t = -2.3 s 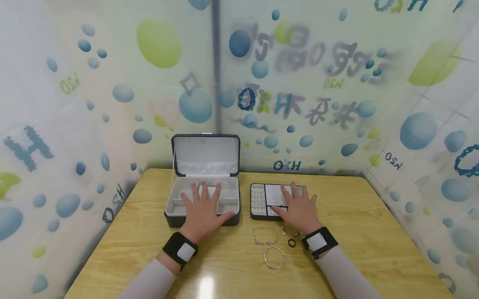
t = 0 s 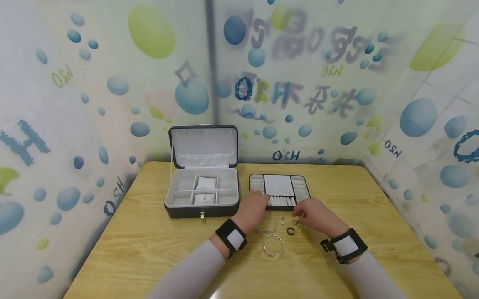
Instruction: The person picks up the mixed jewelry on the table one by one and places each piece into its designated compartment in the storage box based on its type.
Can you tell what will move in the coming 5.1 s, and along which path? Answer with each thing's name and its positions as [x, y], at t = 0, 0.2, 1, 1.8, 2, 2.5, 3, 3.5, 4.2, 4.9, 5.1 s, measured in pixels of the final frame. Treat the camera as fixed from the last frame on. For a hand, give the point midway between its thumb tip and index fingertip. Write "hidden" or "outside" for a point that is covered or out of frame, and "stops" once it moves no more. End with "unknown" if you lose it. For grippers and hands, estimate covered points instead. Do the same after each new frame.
small silver earring: [296, 223] [296, 223] [295, 222] [296, 222] [297, 220] [296, 213] [302, 202] [302, 193] [297, 187] [289, 190] [288, 191]
right hand: [292, 218] [291, 219] [291, 224] [294, 223] [295, 221] [294, 213] [299, 202] [299, 193] [296, 190] [288, 191] [287, 191]

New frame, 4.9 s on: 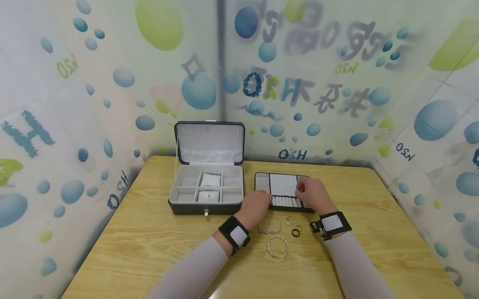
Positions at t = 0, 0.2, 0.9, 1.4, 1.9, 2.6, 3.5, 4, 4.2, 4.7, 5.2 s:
right hand: [294, 192] [293, 192] [291, 192] [290, 193] [288, 193] [288, 193] [290, 193] [294, 198] [292, 200] [285, 211] [284, 217]

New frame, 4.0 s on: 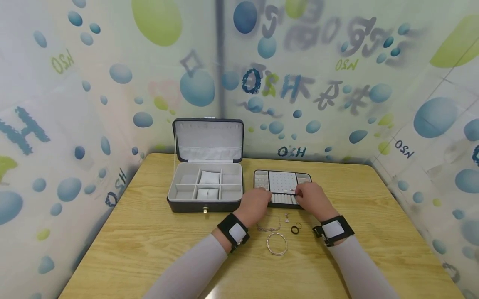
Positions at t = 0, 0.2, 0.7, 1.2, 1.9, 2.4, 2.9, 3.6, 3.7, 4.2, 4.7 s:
small silver earring: [287, 218] [287, 218] [287, 218] [287, 218] hidden hidden hidden hidden hidden [285, 203] [288, 194]
right hand: [293, 196] [291, 198] [284, 209] [283, 214] [282, 216] [281, 214] [281, 214] [284, 211] [284, 210] [282, 203] [285, 196]

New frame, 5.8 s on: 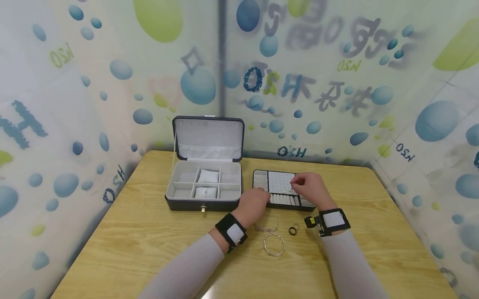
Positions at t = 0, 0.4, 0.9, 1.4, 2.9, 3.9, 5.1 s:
small silver earring: [290, 184] [289, 184] [284, 185] [282, 186] [279, 187] [279, 188] [282, 190]
right hand: [287, 185] [286, 187] [281, 188] [279, 188] [277, 188] [275, 189] [279, 183]

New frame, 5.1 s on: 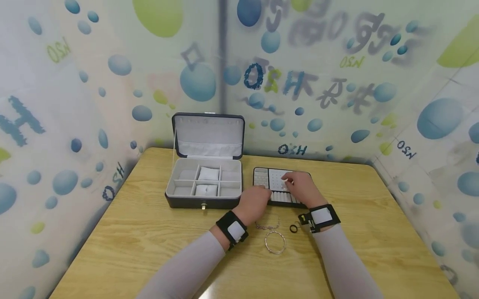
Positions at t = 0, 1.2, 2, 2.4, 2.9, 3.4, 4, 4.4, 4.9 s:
black ring: [293, 228] [293, 228] [293, 228] hidden hidden hidden [290, 221] [293, 211] [300, 197]
right hand: [280, 181] [285, 201] [282, 222] [284, 228] [286, 229] [287, 229] [287, 224] [287, 215] [295, 202]

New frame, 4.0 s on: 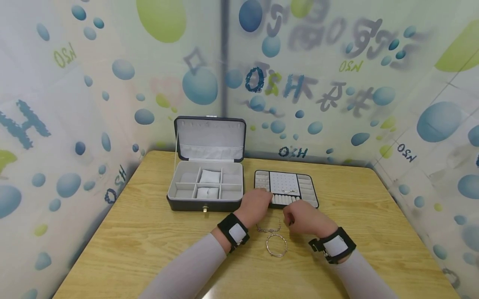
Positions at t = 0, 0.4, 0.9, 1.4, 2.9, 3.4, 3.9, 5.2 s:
black ring: [291, 223] [294, 213] [301, 200] [299, 200] [296, 199] stops
right hand: [288, 226] [289, 217] [296, 204] [295, 202] [291, 202] stops

